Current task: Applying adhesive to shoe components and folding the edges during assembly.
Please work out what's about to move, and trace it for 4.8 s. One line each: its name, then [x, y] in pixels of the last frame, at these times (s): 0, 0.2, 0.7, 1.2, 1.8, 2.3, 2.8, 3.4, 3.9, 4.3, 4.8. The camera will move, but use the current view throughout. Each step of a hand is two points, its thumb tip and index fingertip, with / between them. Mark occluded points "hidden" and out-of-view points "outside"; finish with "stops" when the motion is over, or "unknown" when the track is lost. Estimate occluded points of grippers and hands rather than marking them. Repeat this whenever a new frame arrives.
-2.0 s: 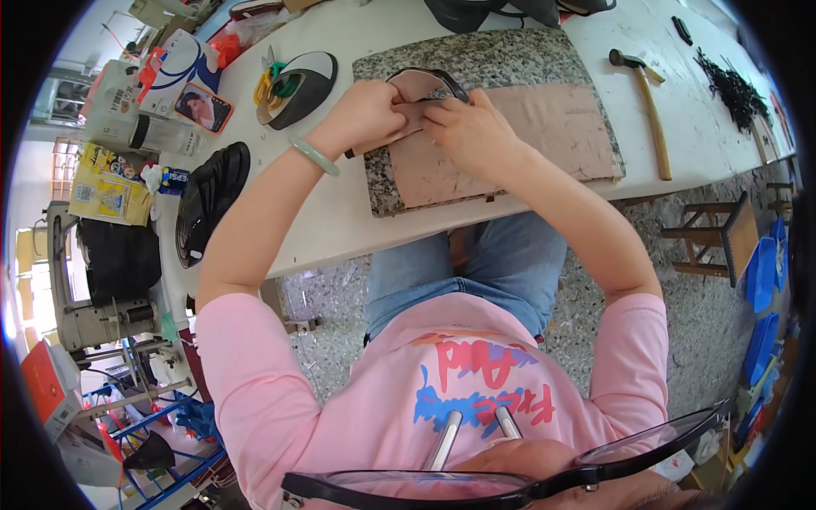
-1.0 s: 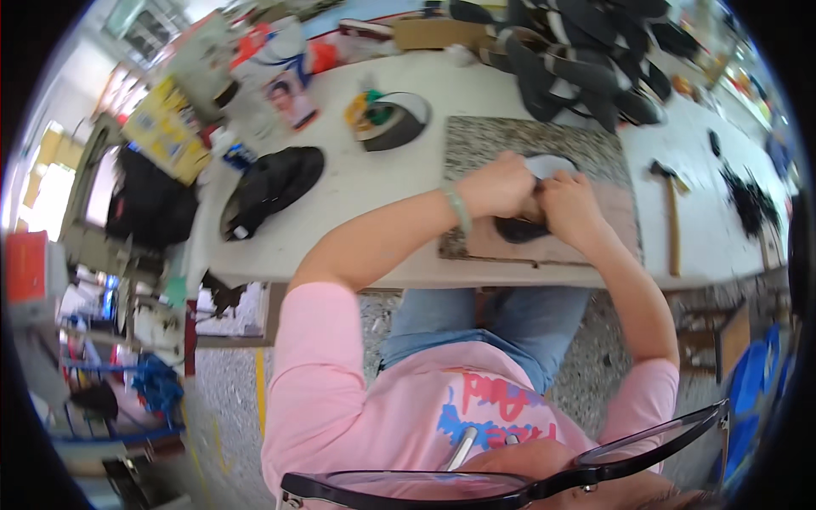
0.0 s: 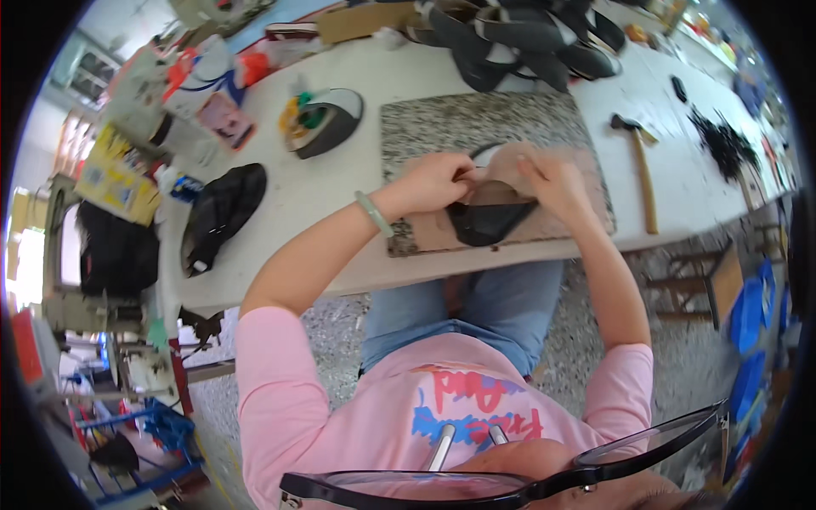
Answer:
black shoe upper with beige lining: [495, 198] [505, 202] [501, 195] [500, 195] [501, 196] [505, 195] [497, 199] [491, 213] [488, 220] [502, 225] [499, 225]
left hand: [474, 190]/[472, 180] [505, 192]/[505, 176] [481, 176]/[482, 165] [487, 156]/[482, 157] [509, 186]/[495, 172] [511, 184]/[492, 168] [500, 177]/[479, 163] [481, 197]/[478, 180] [500, 209]/[508, 185] [508, 215]/[512, 193] [499, 207]/[495, 188]
right hand: [518, 168]/[526, 160] [523, 212]/[535, 181] [527, 202]/[543, 200] [526, 204]/[543, 202] [521, 190]/[539, 190] [541, 184]/[555, 163] [527, 205]/[514, 186] [513, 190]/[517, 148] [514, 205]/[524, 191] [538, 210]/[538, 181] [515, 214]/[533, 186]

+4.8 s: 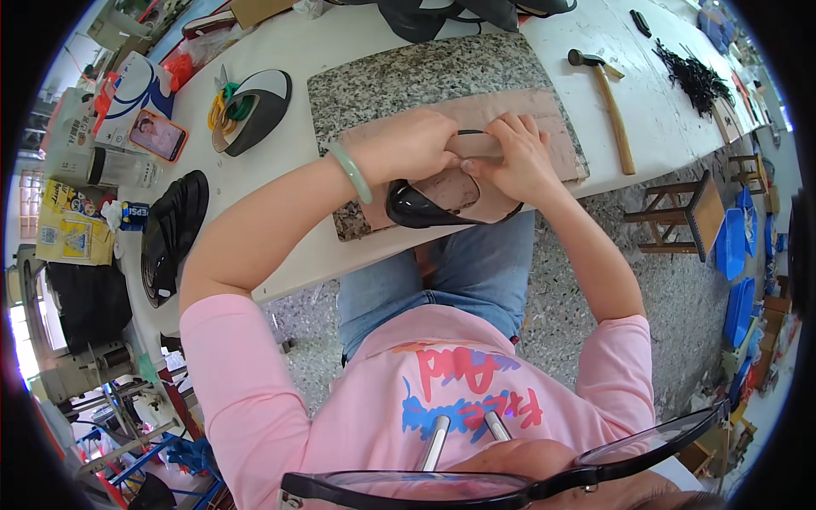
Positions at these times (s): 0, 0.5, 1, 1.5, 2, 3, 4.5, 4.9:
black shoe upper with beige lining: [455, 184] [442, 187] [435, 189] [430, 189] [432, 192] [428, 198] [403, 179] [407, 97]
left hand: [450, 165]/[444, 144] [414, 166]/[420, 152] [422, 170]/[409, 160] [414, 160]/[395, 153] [401, 166]/[394, 153] [377, 198]/[388, 144] [339, 118]/[370, 116] [385, 135]/[404, 138]
right hand: [470, 169]/[487, 134] [449, 161]/[449, 139] [443, 157]/[453, 146] [446, 155]/[449, 141] [446, 197]/[432, 175] [425, 195]/[394, 173] [395, 111]/[362, 100] [427, 119]/[425, 128]

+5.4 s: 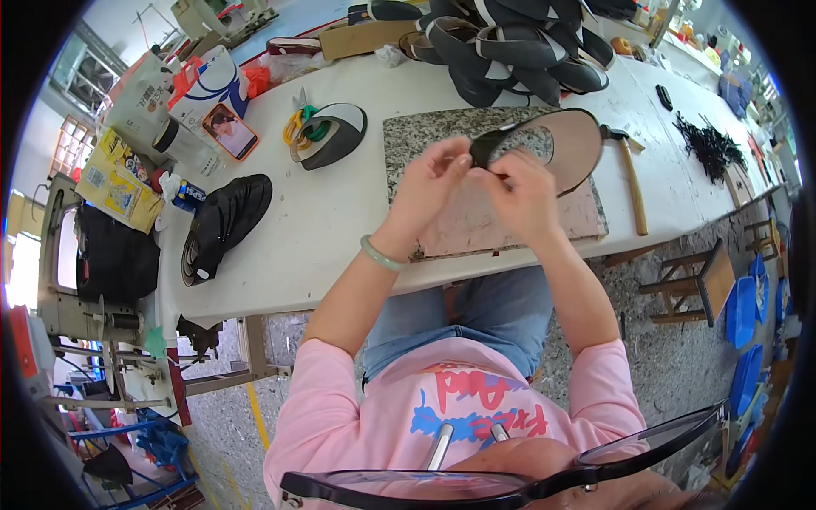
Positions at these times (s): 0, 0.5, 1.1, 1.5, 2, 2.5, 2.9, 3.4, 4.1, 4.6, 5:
black shoe upper with beige lining: [538, 149] [512, 181] [514, 163] [506, 164] [521, 171] [522, 169] [460, 160] [387, 201] [377, 224] [425, 212] [395, 214]
hammer with wooden handle: [631, 176] [631, 176] [627, 151] [572, 170] [582, 200] [559, 200] [519, 198] [481, 207] [469, 215] [496, 223] [515, 185]
left hand: [463, 156]/[471, 148] [454, 185]/[458, 162] [475, 146]/[465, 144] [487, 144]/[486, 137] [504, 143]/[500, 135] [486, 157]/[486, 148] [420, 199]/[409, 185] [393, 226]/[389, 222] [363, 239]/[356, 231] [407, 236]/[392, 227] [374, 227]/[373, 217]
right hand: [480, 169]/[492, 171] [470, 252]/[461, 199] [615, 157]/[628, 152] [555, 173]/[544, 141] [570, 203]/[564, 168] [548, 208]/[535, 168] [509, 209]/[487, 177] [480, 221]/[455, 192] [472, 222]/[443, 196] [499, 232]/[471, 203] [518, 206]/[513, 166]

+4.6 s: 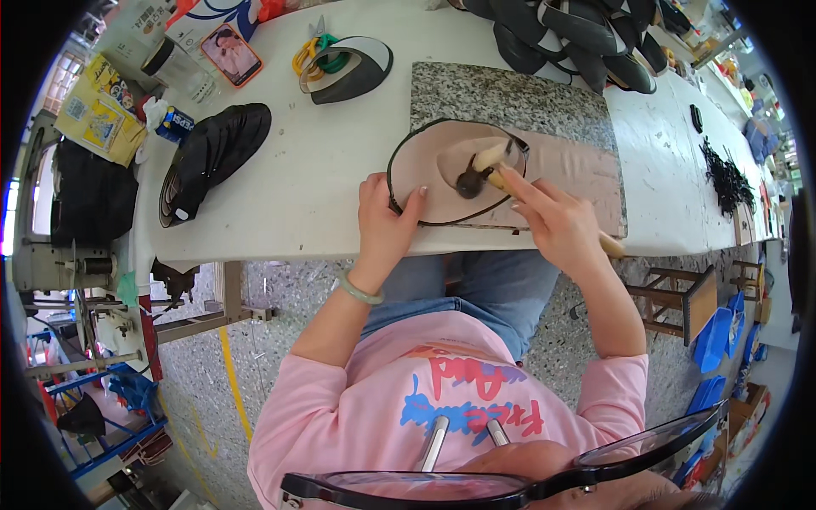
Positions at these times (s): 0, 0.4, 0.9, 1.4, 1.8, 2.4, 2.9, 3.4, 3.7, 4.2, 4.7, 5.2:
black shoe upper with beige lining: [455, 172] [432, 168] [161, 223] [205, 151] [203, 160] stops
black shoe upper with beige lining and yellow toe interior: [349, 70] [349, 70] [349, 70] [349, 70] [380, 61] [497, 195] [508, 174] [504, 177] [462, 190] [421, 187] [482, 181] [511, 129]
hammer with wooden handle: [533, 201] [559, 164] [657, 161] [664, 173] [648, 154] [653, 186] stops
left hand: [422, 193]/[406, 180] [387, 178]/[387, 165] [159, 234]/[134, 217] [211, 119]/[200, 109] [357, 91]/[362, 56] [451, 168]/[444, 146] [470, 127]/[458, 127] [439, 112]/[462, 124] [388, 129]/[403, 142] [202, 274]/[192, 259] [420, 163]/[435, 132] [477, 157]/[489, 155]
right hand: [527, 210]/[508, 172] [552, 186]/[557, 143] [651, 171]/[661, 157] [661, 172]/[666, 164] [636, 138]/[644, 120] [460, 172]/[451, 165] [470, 173]/[475, 180] [518, 198]/[505, 183] [469, 213]/[457, 197] [475, 196]/[457, 169] [501, 258]/[492, 209] [560, 174]/[548, 150]

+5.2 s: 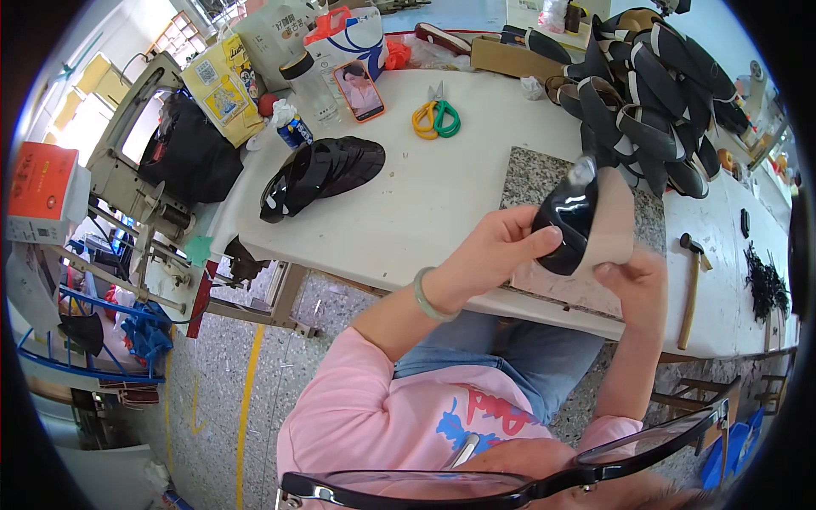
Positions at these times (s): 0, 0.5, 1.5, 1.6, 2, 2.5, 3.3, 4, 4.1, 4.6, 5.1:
black shoe upper with beige lining and yellow toe interior: [580, 219] [563, 259] [591, 235] [592, 237] [592, 235] [595, 226] [610, 208] [592, 216] [593, 216] [584, 211] [577, 211]
left hand: [552, 235]/[560, 236] [517, 223]/[551, 223] [561, 268]/[559, 260] [570, 265]/[567, 256] [570, 262]/[564, 247] [572, 261]/[570, 248] [582, 246]/[585, 240] [573, 246]/[570, 238] stops
right hand: [609, 259]/[604, 239] [565, 289]/[577, 262] [592, 279]/[600, 271] [590, 276]/[602, 268] [586, 273]/[598, 269] [594, 285]/[590, 278] [612, 290]/[609, 285] [600, 287]/[599, 282] [596, 284]/[595, 279] [590, 277]/[581, 261] [583, 279]/[580, 260]

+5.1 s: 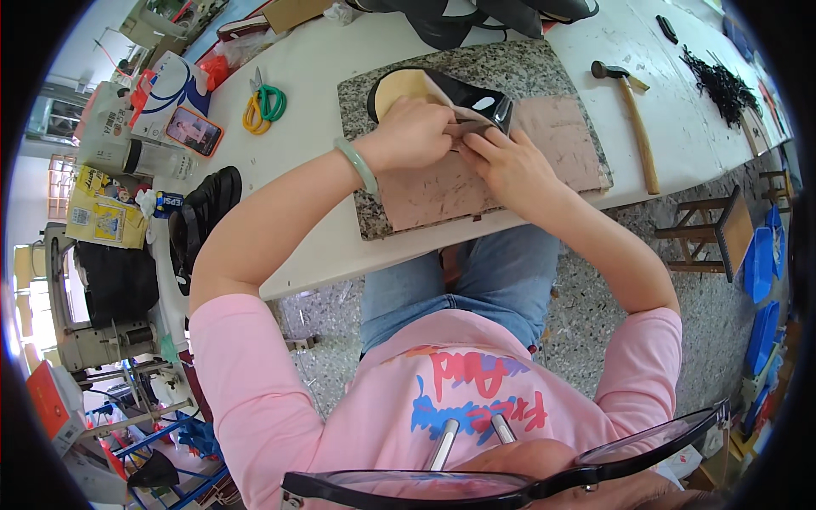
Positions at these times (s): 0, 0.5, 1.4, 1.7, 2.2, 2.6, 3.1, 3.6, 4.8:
black shoe upper with beige lining and yellow toe interior: [441, 105] [505, 128] [473, 174] [446, 184] [469, 100] [464, 105] [454, 105] [434, 112] [436, 121]
left hand: [450, 140]/[446, 132] [516, 129]/[516, 126] [478, 191]/[478, 178] [470, 243]/[467, 226] [459, 147]/[451, 141] [458, 142]/[443, 138] [448, 141]/[442, 135] [425, 138]/[421, 134] [348, 24]/[364, 18]
right hand: [484, 173]/[470, 154] [547, 125]/[525, 115] [534, 185]/[513, 178] [521, 223]/[517, 206] [514, 182]/[513, 177] [501, 176]/[493, 166] [492, 165]/[473, 154] [475, 163]/[458, 153] [466, 132]/[461, 131]

